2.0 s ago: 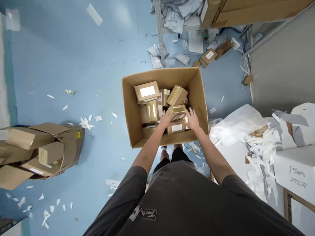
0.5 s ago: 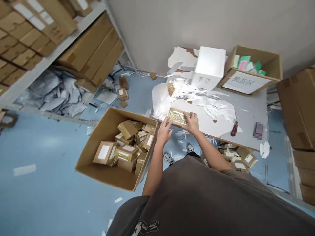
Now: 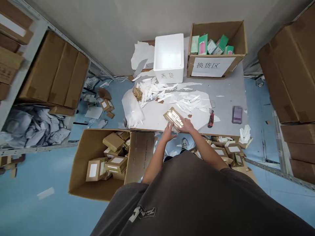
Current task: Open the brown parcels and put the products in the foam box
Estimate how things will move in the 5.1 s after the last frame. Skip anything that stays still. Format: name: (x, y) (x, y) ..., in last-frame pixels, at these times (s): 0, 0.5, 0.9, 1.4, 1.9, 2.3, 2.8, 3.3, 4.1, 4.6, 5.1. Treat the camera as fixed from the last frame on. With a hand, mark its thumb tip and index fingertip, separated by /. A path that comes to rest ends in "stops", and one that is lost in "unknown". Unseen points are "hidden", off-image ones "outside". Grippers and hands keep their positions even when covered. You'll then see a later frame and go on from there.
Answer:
small taped brown parcel: (175, 119) (173, 116) (167, 109) (167, 111) (167, 111) (165, 110) (165, 112) (170, 114) (173, 112) (170, 111) (173, 112)
red and black utility knife: (211, 119) (211, 119) (211, 119) (211, 119) (211, 119) (211, 119) (211, 119) (211, 119) (185, 105) (170, 107) hidden
left hand: (176, 136)/(174, 123) (174, 128)/(169, 117) (165, 111)/(160, 105) (164, 110)/(161, 102) (167, 126)/(166, 115) (160, 110)/(158, 103) (161, 113)/(157, 105) (168, 122)/(166, 106) (171, 121)/(167, 105) stops
right hand: (178, 129)/(180, 117) (177, 127)/(175, 118) (172, 107)/(174, 102) (173, 111)/(176, 104) (171, 123)/(170, 113) (169, 108)/(172, 102) (171, 111)/(172, 102) (197, 117)/(199, 114) (184, 107)/(186, 105) (166, 113)/(171, 107) unknown

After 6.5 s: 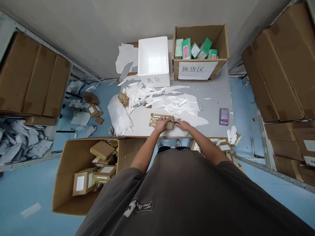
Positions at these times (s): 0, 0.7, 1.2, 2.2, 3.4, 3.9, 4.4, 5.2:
small taped brown parcel: (161, 121) (162, 121) (162, 122) (162, 123) (161, 123) (158, 126) (156, 123) (156, 124)
red and black utility knife: (177, 123) (177, 124) (175, 129) (176, 132) (186, 124) (166, 119) (168, 120) (171, 122)
left hand: (165, 130)/(168, 121) (163, 131)/(167, 126) (162, 132)/(167, 126) (167, 126)/(168, 116) (167, 124)/(167, 117) (158, 123)/(153, 122) (154, 133)/(160, 127) (163, 131)/(162, 125)
right hand: (176, 124)/(177, 124) (174, 126)/(175, 127) (174, 131)/(175, 132) (177, 133)/(177, 130) (188, 124)/(191, 123) (163, 120)/(167, 118) unknown

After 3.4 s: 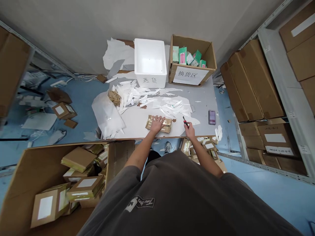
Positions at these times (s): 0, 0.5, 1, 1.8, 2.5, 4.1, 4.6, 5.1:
red and black utility knife: (186, 123) (165, 119) (167, 120) (169, 122) (172, 126) (170, 128) (175, 121) (173, 123)
left hand: (165, 124)/(165, 117) (156, 123)/(150, 123) (152, 133)/(158, 128) (160, 131)/(159, 125) (160, 132)/(160, 126) (157, 125)/(157, 118) (157, 124)/(157, 119) (156, 125)/(153, 120)
right hand: (186, 124)/(187, 122) (160, 120)/(164, 119) unknown

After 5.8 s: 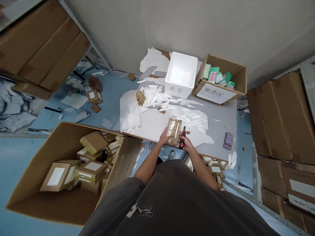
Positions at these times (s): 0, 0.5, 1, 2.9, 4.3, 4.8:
small taped brown parcel: (173, 132) (170, 128) (165, 124) (164, 123) (161, 130) (161, 131)
red and black utility knife: (183, 138) (183, 137) (175, 137) (179, 126) (179, 137) (177, 135)
left hand: (173, 134)/(168, 127) (169, 133)/(167, 131) (160, 128)/(157, 125) (164, 135)/(168, 129) (168, 134)/(168, 124) (168, 132)/(168, 125)
right hand: (179, 137)/(179, 134) (182, 135)/(181, 133) (172, 135)/(171, 131) (171, 128)/(177, 128) (180, 137)/(179, 140) (177, 136)/(180, 133)

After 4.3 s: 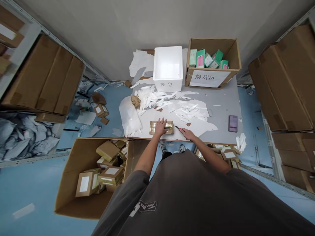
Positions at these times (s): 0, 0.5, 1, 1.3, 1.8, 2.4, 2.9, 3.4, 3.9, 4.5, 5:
red and black utility knife: (180, 130) (178, 128) (179, 128) (173, 116) (175, 128) (176, 124) (175, 132) (183, 129) (177, 129) (197, 127) (197, 131)
left hand: (168, 129)/(167, 119) (168, 127)/(167, 121) (168, 126)/(166, 120) (162, 131)/(160, 124) (159, 132)/(165, 129) (162, 133)/(164, 127) (163, 134)/(164, 127) (167, 129)/(165, 120) (165, 125)/(164, 119) stops
right hand: (180, 130)/(181, 133) (177, 130)/(180, 126) (170, 129)/(174, 129) (167, 118)/(172, 117) (168, 129)/(173, 129) (172, 123)/(174, 125) (175, 132)/(175, 131) (181, 129)/(181, 132) (175, 131)/(176, 128) (195, 126)/(197, 127) (200, 127)/(200, 128)

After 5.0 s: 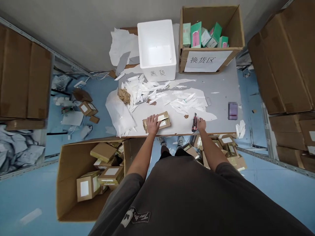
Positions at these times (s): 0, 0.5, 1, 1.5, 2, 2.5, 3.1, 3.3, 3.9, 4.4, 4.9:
small taped brown parcel: (157, 122) (155, 122) (141, 125) (146, 124) (146, 124) (147, 124) (144, 126) (144, 127) (143, 123) (143, 122) (142, 121)
left hand: (160, 122)/(157, 114) (155, 124)/(153, 117) (134, 130)/(129, 122) (140, 133)/(144, 133) (144, 137)/(146, 133) (150, 127)/(149, 125) (147, 129)/(148, 130) (146, 131)/(149, 135) (148, 138)/(145, 130) (149, 135)/(141, 125) (149, 135)/(141, 125)
right hand: (198, 119)/(198, 119) (160, 121)/(165, 116) unknown

